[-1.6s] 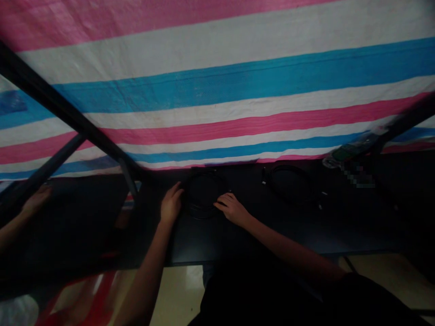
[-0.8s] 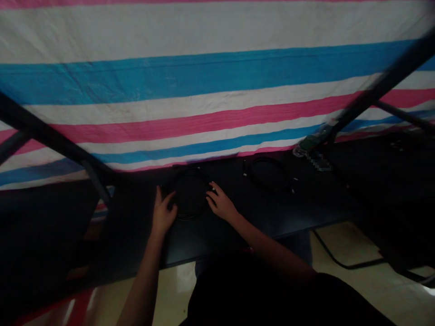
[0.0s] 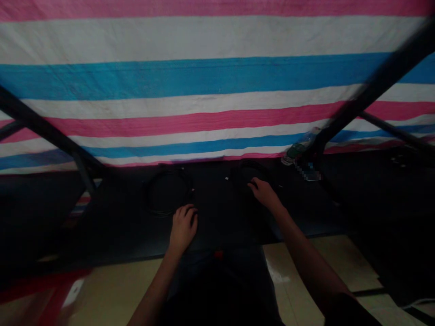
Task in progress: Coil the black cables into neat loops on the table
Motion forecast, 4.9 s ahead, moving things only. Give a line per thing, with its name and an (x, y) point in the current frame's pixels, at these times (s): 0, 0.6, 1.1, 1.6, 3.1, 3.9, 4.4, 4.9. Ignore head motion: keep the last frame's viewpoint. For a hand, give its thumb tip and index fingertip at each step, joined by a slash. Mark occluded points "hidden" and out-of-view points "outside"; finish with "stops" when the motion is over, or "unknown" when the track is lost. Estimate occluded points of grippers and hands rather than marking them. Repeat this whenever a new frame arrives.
black cable with metal plugs: (251, 185) (228, 215) (219, 211) (221, 206) (217, 212) (213, 216) (212, 219) (210, 226)
left hand: (197, 216)/(199, 212) (207, 208)/(217, 207) (202, 218)/(205, 221) (216, 223)/(213, 209) (220, 230)/(220, 235) (222, 240)/(224, 249) stops
right hand: (250, 183)/(249, 184) (232, 228)/(229, 228) (226, 238)/(226, 238) (229, 224)/(226, 224) (250, 224)/(251, 230) (258, 237)/(268, 248) (243, 240)/(245, 249) (239, 237)/(239, 246)

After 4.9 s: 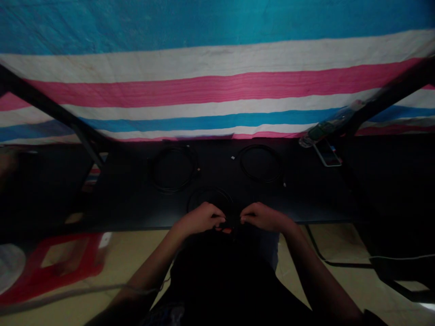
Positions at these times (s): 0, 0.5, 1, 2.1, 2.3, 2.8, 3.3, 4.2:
black cable with metal plugs: (213, 208) (211, 214) (212, 221) (220, 230) (224, 232) (220, 221) (221, 220) (217, 231)
left hand: (224, 220)/(226, 228) (220, 230)/(222, 236) (217, 232)/(221, 238) (214, 231)/(214, 239) (211, 235)/(211, 243) (205, 223)/(203, 231) (197, 224)/(193, 232) (209, 232)/(204, 240)
right hand: (241, 218)/(240, 226) (238, 225)/(237, 233) (234, 230)/(236, 237) (234, 229)/(234, 236) (240, 232)/(240, 239) (239, 223)/(240, 230) (246, 215)/(249, 222) (227, 232)/(234, 239)

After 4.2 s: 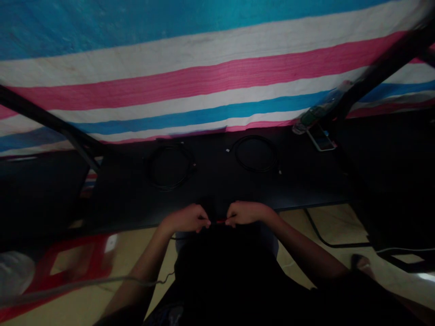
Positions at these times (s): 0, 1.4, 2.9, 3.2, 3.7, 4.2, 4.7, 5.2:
black cable with metal plugs: (217, 222) (218, 219) (212, 218) (220, 220) (212, 220) (219, 219) (223, 215) (215, 213)
left hand: (210, 224)/(205, 232) (203, 224)/(202, 231) (179, 225)/(174, 235) (213, 225)/(215, 227) (179, 228)/(177, 236) (205, 221)/(210, 225) (220, 217)/(222, 222) (185, 220)/(180, 230)
right hand: (227, 223)/(234, 228) (237, 216)/(241, 221) (247, 215)/(261, 225) (229, 220)/(239, 227) (242, 218)/(257, 226) (232, 216)/(246, 224) (227, 212)/(241, 219) (245, 207)/(258, 213)

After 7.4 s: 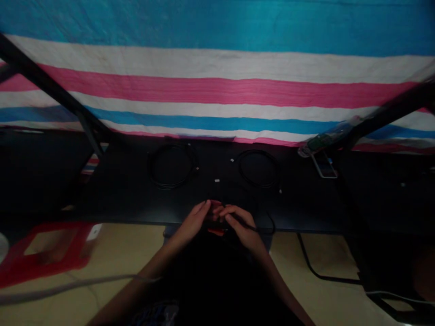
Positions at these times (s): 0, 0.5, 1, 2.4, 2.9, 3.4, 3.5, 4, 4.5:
black cable with metal plugs: (228, 207) (214, 201) (215, 203) (230, 188) (231, 191) (229, 194) (227, 195) (221, 209) (218, 208)
left hand: (212, 198)/(219, 207) (199, 184)/(196, 194) (210, 193)/(212, 199) (208, 183)/(209, 190) (207, 195)/(201, 199) (207, 186)/(204, 182) (208, 183)/(204, 180) (225, 202)/(224, 190) (210, 188)/(209, 196)
right hand: (224, 216)/(219, 218) (222, 251)/(210, 232) (226, 193)/(220, 189) (255, 175)/(254, 182) (266, 187)/(261, 195) (253, 197)/(250, 206) (252, 196)/(249, 200) (219, 199)/(214, 191) (234, 194)/(235, 200)

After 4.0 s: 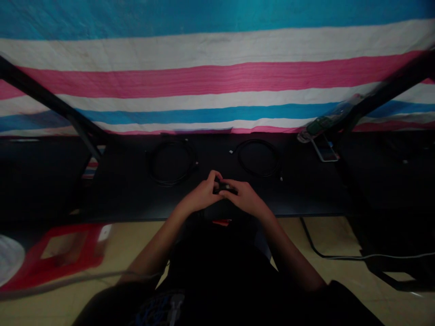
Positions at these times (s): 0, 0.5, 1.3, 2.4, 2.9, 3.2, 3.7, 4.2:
black cable with metal plugs: (223, 201) (220, 200) (187, 190) (170, 162) stops
black cable with metal plugs: (259, 158) (259, 158) (259, 158) (259, 158) (245, 178) (239, 186) (238, 189) (230, 202)
left hand: (227, 194)/(225, 182) (211, 181)/(210, 189) (170, 173)/(171, 171) (154, 159)/(153, 152) (209, 188)/(210, 179) (213, 179)/(211, 170) (214, 181)/(218, 175) (166, 214)/(168, 213)
right hand: (220, 192)/(215, 184) (235, 185)/(237, 192) (208, 179)/(208, 166) (204, 158)/(206, 151) (229, 195)/(223, 190) (247, 180)/(242, 174) (237, 172)/(233, 170) (252, 193)/(249, 194)

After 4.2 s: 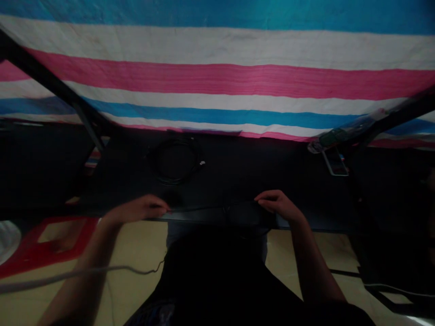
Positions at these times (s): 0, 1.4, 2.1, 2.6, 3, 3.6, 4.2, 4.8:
black cable with metal plugs: (235, 210) (248, 212) (244, 224) (238, 226) (232, 215) (223, 222) (228, 229) (223, 231)
left hand: (167, 216)/(169, 215) (171, 207)/(172, 211) (157, 223)/(152, 231) (212, 233)/(215, 239) (166, 218)/(170, 219) (173, 225)/(179, 227) (207, 232)/(217, 231) (205, 233)/(208, 234)
right hand: (257, 202)/(254, 202) (264, 213)/(253, 212) (271, 221)/(257, 219) (242, 225)/(237, 231) (256, 214)/(251, 217) (256, 223)/(250, 230) (242, 231)/(247, 240) (242, 230)/(247, 240)

